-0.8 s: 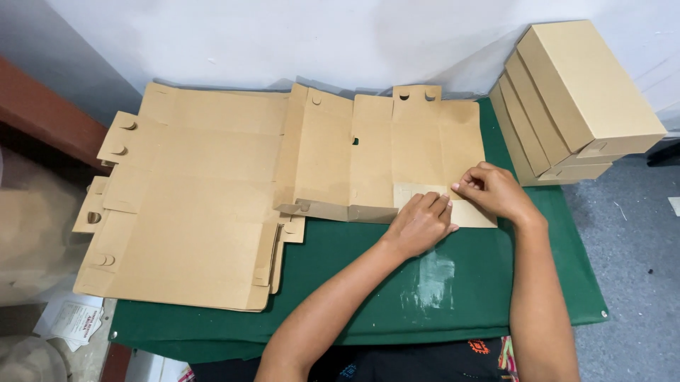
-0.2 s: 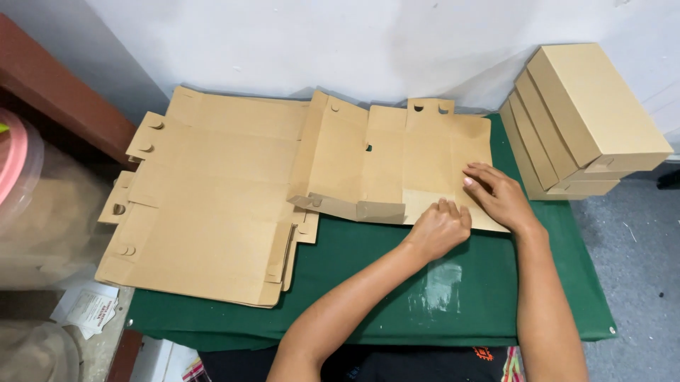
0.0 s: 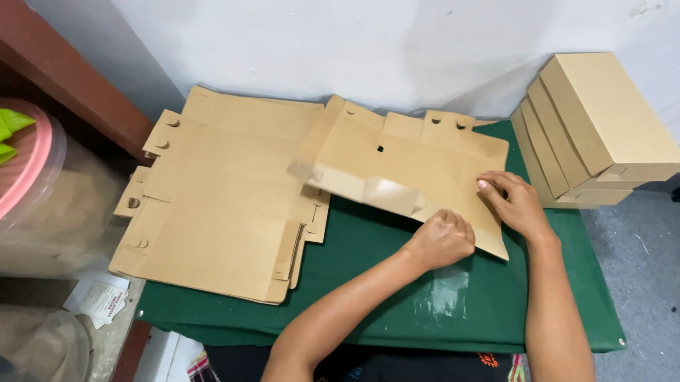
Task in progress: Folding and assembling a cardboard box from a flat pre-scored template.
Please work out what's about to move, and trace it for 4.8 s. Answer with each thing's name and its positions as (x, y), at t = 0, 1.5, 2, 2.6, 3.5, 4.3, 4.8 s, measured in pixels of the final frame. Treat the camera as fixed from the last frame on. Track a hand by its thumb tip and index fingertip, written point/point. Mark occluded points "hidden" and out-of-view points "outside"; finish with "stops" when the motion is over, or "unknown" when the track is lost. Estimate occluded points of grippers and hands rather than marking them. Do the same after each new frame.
flat cardboard box template: (406, 175) (411, 210) (415, 194) (414, 190) (407, 195) (405, 188) (405, 190)
left hand: (457, 232)/(461, 229) (329, 244)/(370, 256) (342, 206)/(371, 221) (363, 218)/(371, 208) (426, 181)/(424, 153) (441, 202)/(439, 165) (442, 202)/(438, 168)
right hand: (479, 184)/(478, 179) (473, 214)/(468, 203) (478, 211)/(490, 206) (495, 179)/(495, 173) (443, 209)/(444, 194) (440, 185)/(446, 182) (456, 191)/(447, 166)

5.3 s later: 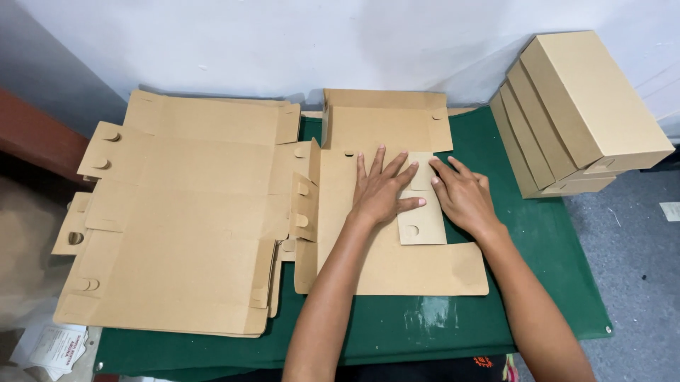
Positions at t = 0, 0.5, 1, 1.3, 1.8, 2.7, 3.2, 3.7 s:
flat cardboard box template: (386, 193) (388, 196) (391, 204) (394, 205) (390, 209) (386, 208) (386, 210) (382, 218)
left hand: (426, 203)/(417, 165) (426, 205)/(419, 167) (433, 218)/(419, 157) (440, 220)/(422, 158) (437, 224)/(422, 163) (434, 224)/(423, 164) (435, 219)/(422, 168) (417, 230)/(423, 204)
right hand: (435, 179)/(430, 163) (439, 163)/(446, 153) (426, 160)/(422, 152) (423, 137)/(420, 129) (440, 136)/(443, 127) (416, 126)/(421, 116) (430, 186)/(432, 156) (429, 160)/(445, 162)

